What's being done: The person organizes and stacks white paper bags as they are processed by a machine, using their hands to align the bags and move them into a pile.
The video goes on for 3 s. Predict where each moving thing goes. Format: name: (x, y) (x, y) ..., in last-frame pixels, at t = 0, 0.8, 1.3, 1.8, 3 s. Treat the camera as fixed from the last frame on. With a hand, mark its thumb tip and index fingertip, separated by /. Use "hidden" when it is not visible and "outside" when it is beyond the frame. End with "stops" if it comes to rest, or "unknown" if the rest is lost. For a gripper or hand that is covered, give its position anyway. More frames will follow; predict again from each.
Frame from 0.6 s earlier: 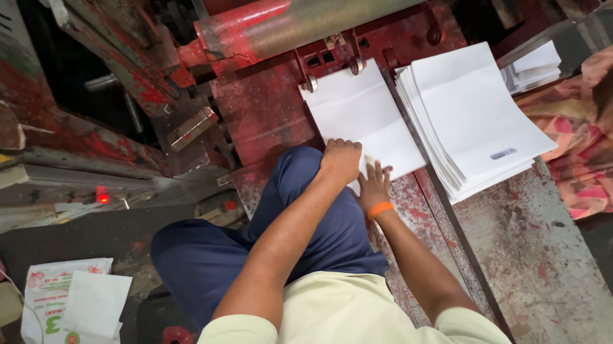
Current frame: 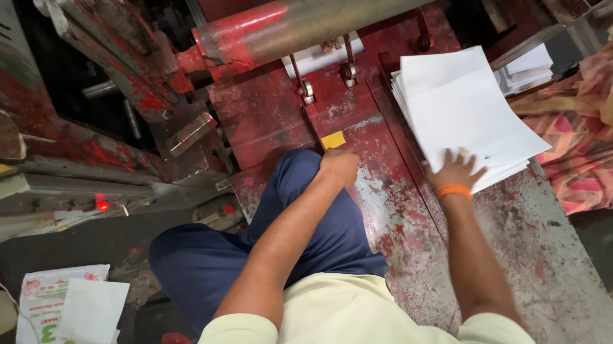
white paper bag: (465, 111) (345, 98) hidden hidden hidden
white paper bag: hidden (471, 113) (392, 133) (350, 112) hidden
left hand: (349, 170)/(348, 169) (347, 175)/(344, 167) (353, 166)/(354, 149) (344, 168)/(340, 157) (345, 174)/(346, 170)
right hand: (426, 162)/(452, 149) (397, 150)/(414, 136) (365, 192)/(375, 176) (390, 154)/(402, 159) (427, 153)/(461, 139)

